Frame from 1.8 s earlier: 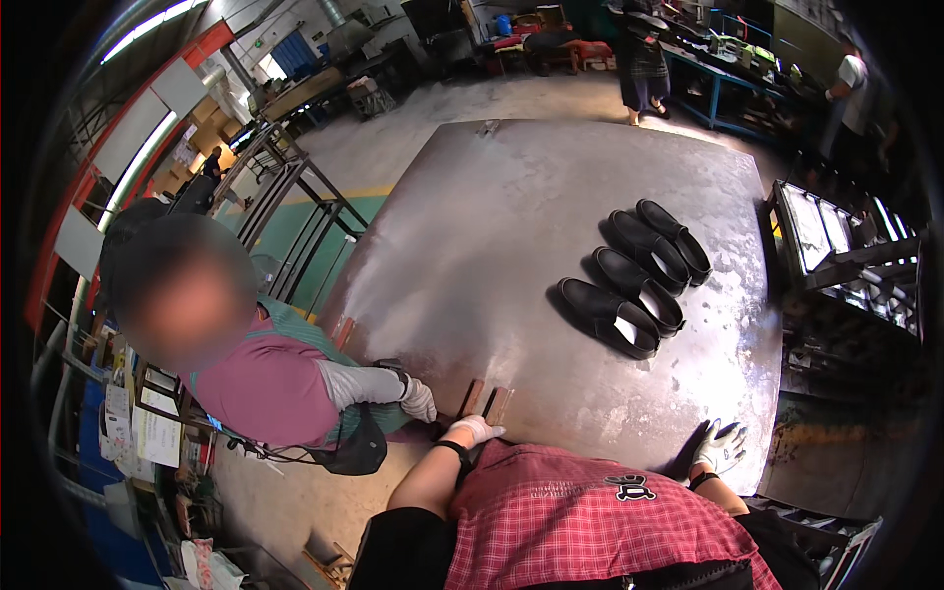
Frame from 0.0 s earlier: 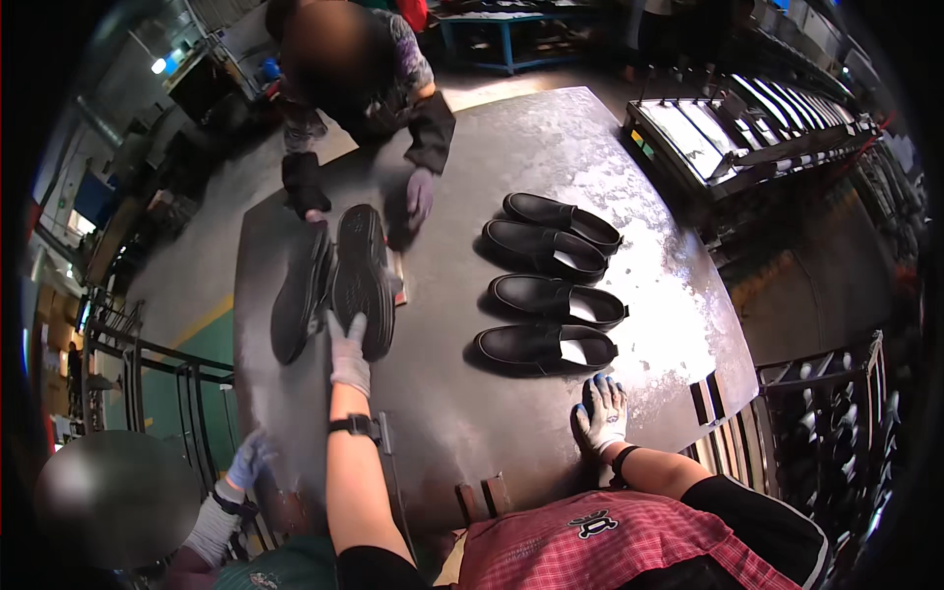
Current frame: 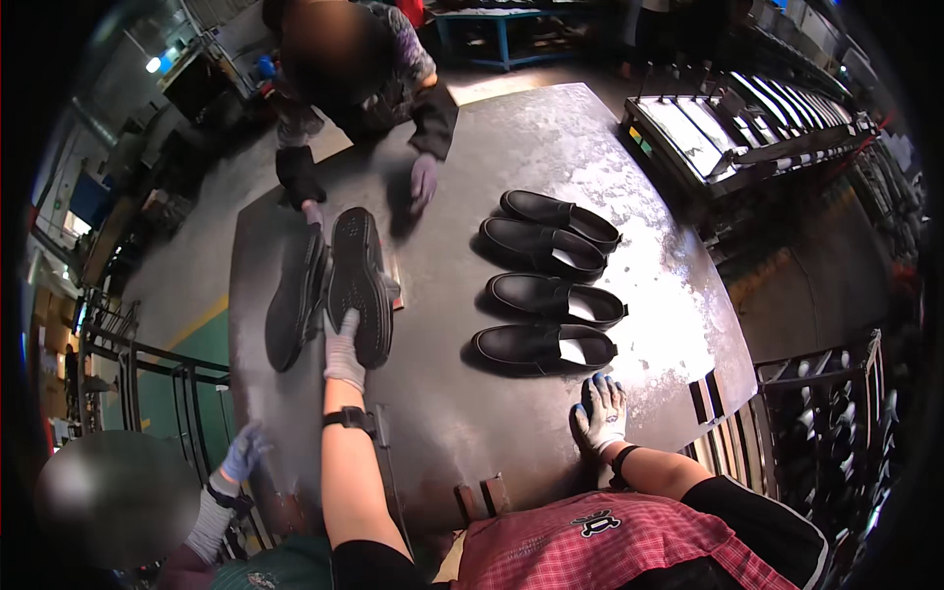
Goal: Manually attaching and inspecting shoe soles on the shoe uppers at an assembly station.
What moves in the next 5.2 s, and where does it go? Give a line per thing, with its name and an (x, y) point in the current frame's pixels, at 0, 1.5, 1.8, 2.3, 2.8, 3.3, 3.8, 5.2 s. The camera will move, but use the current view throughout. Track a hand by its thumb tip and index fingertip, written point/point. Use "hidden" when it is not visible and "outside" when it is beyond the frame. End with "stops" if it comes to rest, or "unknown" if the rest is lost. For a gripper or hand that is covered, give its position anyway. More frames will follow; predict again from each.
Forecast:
black shoe with rubber sole: (358, 285) (480, 537) (486, 563) outside outside (387, 426) (424, 448) hidden
black leather shoe upper: (541, 348) (541, 348) (541, 348) (541, 348) (541, 348) (541, 348) (557, 347) (595, 373)
black leather shoe upper: (555, 299) (555, 299) (555, 299) (555, 299) (555, 299) (555, 299) (573, 301) (630, 409)
metal shoe last: hidden hidden hidden (469, 525) (482, 550) (466, 512) (641, 399) (701, 358)
left hand: (350, 320)/(332, 310) (441, 473)/(470, 462) (438, 507)/(458, 493) (458, 575)/(466, 563) outside (390, 439)/(390, 421) (569, 322)/(558, 313) (579, 429)/(572, 417)
right hand: (576, 409)/(590, 380) (458, 426)/(434, 433) (444, 461)/(427, 462) (481, 567)/(470, 549) (469, 500)/(440, 506) (489, 466)/(459, 461) (676, 373)/(665, 353) (701, 431)/(701, 422)

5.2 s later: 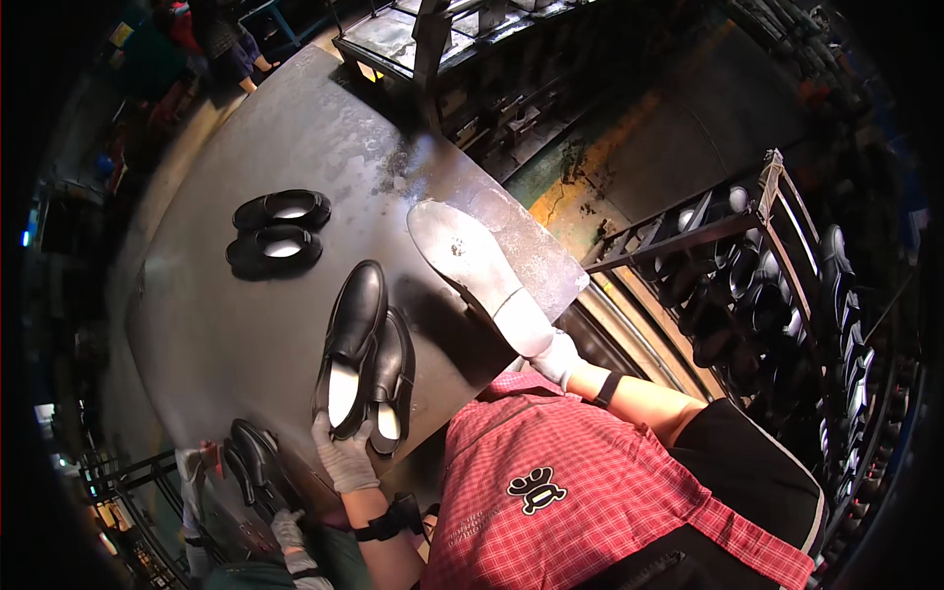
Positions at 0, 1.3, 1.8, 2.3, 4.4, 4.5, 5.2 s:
black leather shoe upper: (351, 347) (458, 266) (474, 279) (362, 139) (313, 78) stops
black leather shoe upper: (391, 379) (391, 379) (391, 379) (391, 379) (377, 202) (375, 203) (456, 273)
metal shoe last: hidden (222, 335) (222, 335) (248, 325) (469, 286) (469, 286) hidden
left hand: (317, 418)/(325, 404) (545, 301)/(534, 285) (360, 293)/(322, 277) (219, 344)/(232, 325) (390, 205)/(369, 174) (382, 186)/(374, 164) (553, 317)/(552, 300)
right hand: (520, 354)/(525, 340) (544, 340)/(556, 314) (545, 356)/(558, 312) (376, 214)/(377, 162) (429, 262)/(437, 251) (430, 263)/(441, 255) (548, 321)/(540, 311)

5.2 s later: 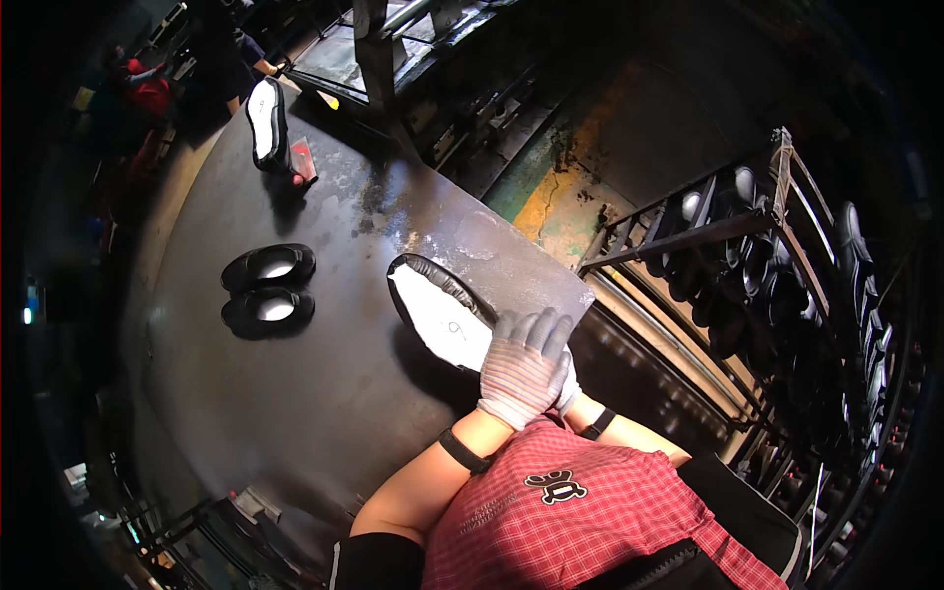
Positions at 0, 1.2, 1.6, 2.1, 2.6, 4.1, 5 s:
black leather shoe upper: (267, 122) (245, 133) (241, 106) (245, 93) stops
black leather shoe upper: (450, 317) (224, 179) (214, 144) (217, 126) stops
black leather shoe upper: (267, 311) (326, 430) (336, 462) (324, 461) stops
black leather shoe upper: (267, 267) (364, 404) (375, 445) (398, 439) (398, 439) (358, 332) (433, 301)
metal shoe last: hidden hidden hidden (227, 422) (261, 369) (444, 323) hidden
left hand: (557, 355)/(555, 337) (417, 465)/(395, 456) (402, 477)/(395, 479) (232, 471)/(231, 462) (246, 384)/(259, 353) (341, 398)/(337, 385) (526, 324)/(515, 313)
right hand: (555, 341)/(546, 328) (254, 231)/(248, 177) (246, 174)/(238, 132) (265, 183)/(249, 146) (331, 374)/(276, 352) (485, 395)/(498, 362) (550, 370)/(556, 343)

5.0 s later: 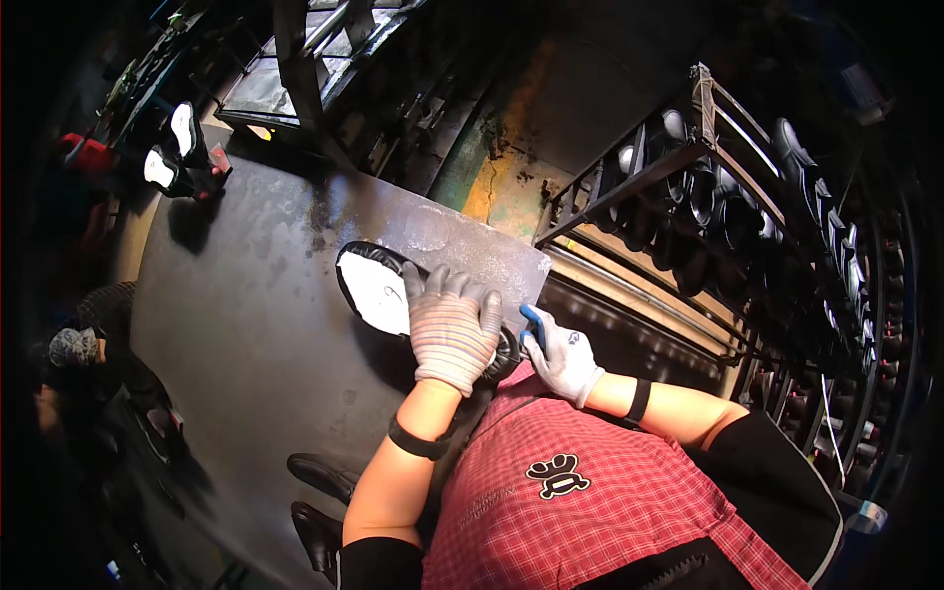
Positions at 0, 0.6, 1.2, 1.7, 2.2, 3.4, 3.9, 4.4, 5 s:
black leather shoe upper: (325, 476) (325, 476) (325, 476) (325, 476) (325, 476) (297, 367) (293, 283) (409, 286) (400, 310)
black leather shoe upper: (395, 295) (437, 316) (227, 276) (139, 269) stops
metal shoe last: hidden hidden (269, 512) (267, 441) (379, 278) (440, 304) (424, 313) hidden hidden
left hand: (490, 296)/(477, 289) (438, 352)/(397, 332) (256, 534)/(257, 516) (258, 451)/(267, 420) (380, 289)/(385, 273) (310, 422)/(312, 409) (290, 253)/(276, 239) (513, 295)/(495, 279) (454, 340)/(432, 314)
right hand: (525, 339)/(525, 312) (530, 357)/(536, 306) (291, 302)/(256, 248) (301, 420)/(243, 393) (458, 336)/(416, 275) (492, 364)/(500, 350) (339, 287)/(336, 271) (529, 350)/(548, 302) (531, 354)/(522, 310)

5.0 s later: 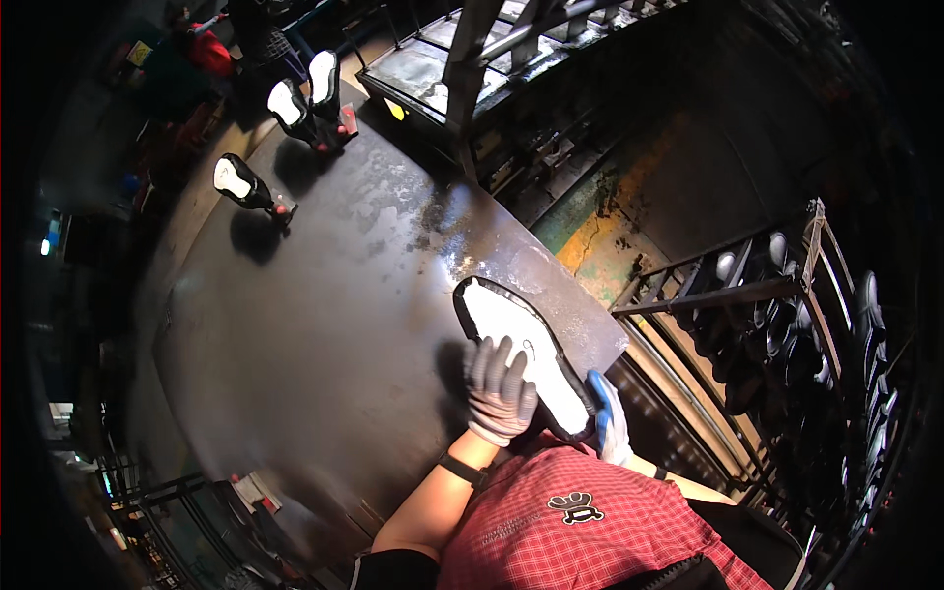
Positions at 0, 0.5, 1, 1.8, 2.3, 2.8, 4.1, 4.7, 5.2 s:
black leather shoe upper: (524, 354) (396, 240) (258, 156) hidden hidden (263, 145) stops
black leather shoe upper: hidden hidden hidden hidden hidden (807, 490) (426, 386) stops
black leather shoe upper: hidden hidden hidden hidden hidden (778, 482) (409, 429) stops
pair of black shoe uppers: hidden hidden hidden (787, 305) (787, 312) (799, 365) (354, 458) stops
metal shoe last: hidden hidden hidden hidden hidden hidden (239, 401) (356, 271) (494, 353)
left hand: (531, 385)/(522, 354) (398, 348)/(378, 334) (399, 357)/(380, 348) (501, 336)/(489, 310) (736, 363)/(760, 330) (772, 401)/(765, 379) (227, 402)/(233, 397) (358, 267)/(388, 255) (486, 373)/(516, 354)
right hand: (588, 422)/(595, 379) (458, 320)/(452, 261) (279, 191)/(278, 155) (646, 420)/(658, 398) (805, 447)/(812, 451) (770, 516)/(778, 515) (502, 431)/(496, 391) (422, 318)/(393, 275) (525, 416)/(516, 353)

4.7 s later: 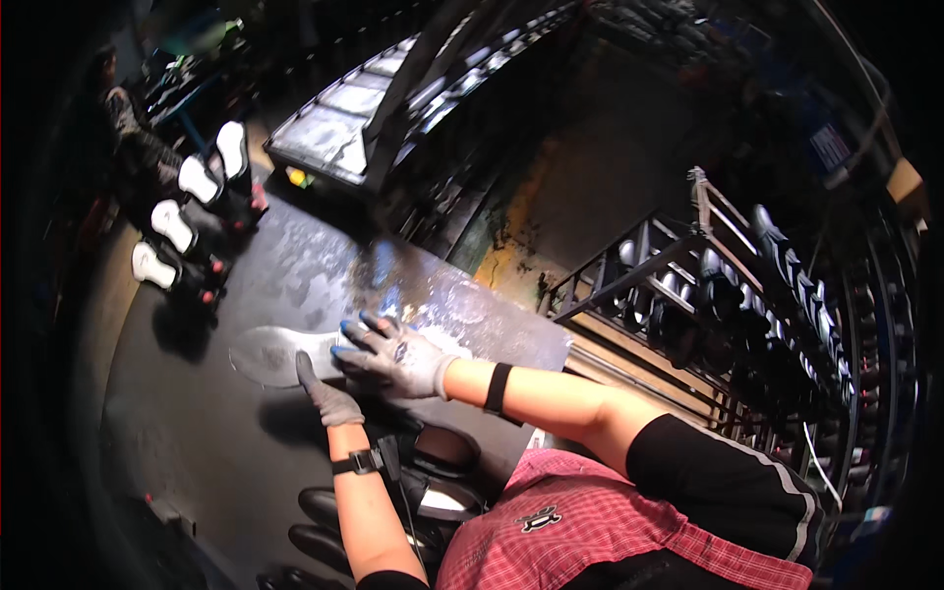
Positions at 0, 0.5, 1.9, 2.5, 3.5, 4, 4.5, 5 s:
black leather shoe upper: (420, 447) (420, 447) (369, 342) (450, 382) (405, 336) (263, 185) stops
metal shoe last: (299, 357) (457, 390) (473, 386) hidden hidden hidden hidden hidden
metal shoe last: hidden hidden (227, 524) (227, 524) (231, 524) (289, 447) (440, 334) (479, 367)
left hand: (296, 355)/(317, 339) (454, 413)/(468, 391) (386, 319)/(366, 308) (553, 386)/(535, 381) (212, 541)/(221, 524) (297, 443)/(309, 417) (444, 394)/(444, 388) (448, 515)/(478, 514)
right hand: (377, 384)/(339, 349) (505, 438)/(475, 385) (426, 359)/(431, 349) (544, 410)/(541, 391) (475, 408)/(447, 370) (352, 431)/(298, 402) (484, 402)/(472, 331) (537, 428)/(530, 396)

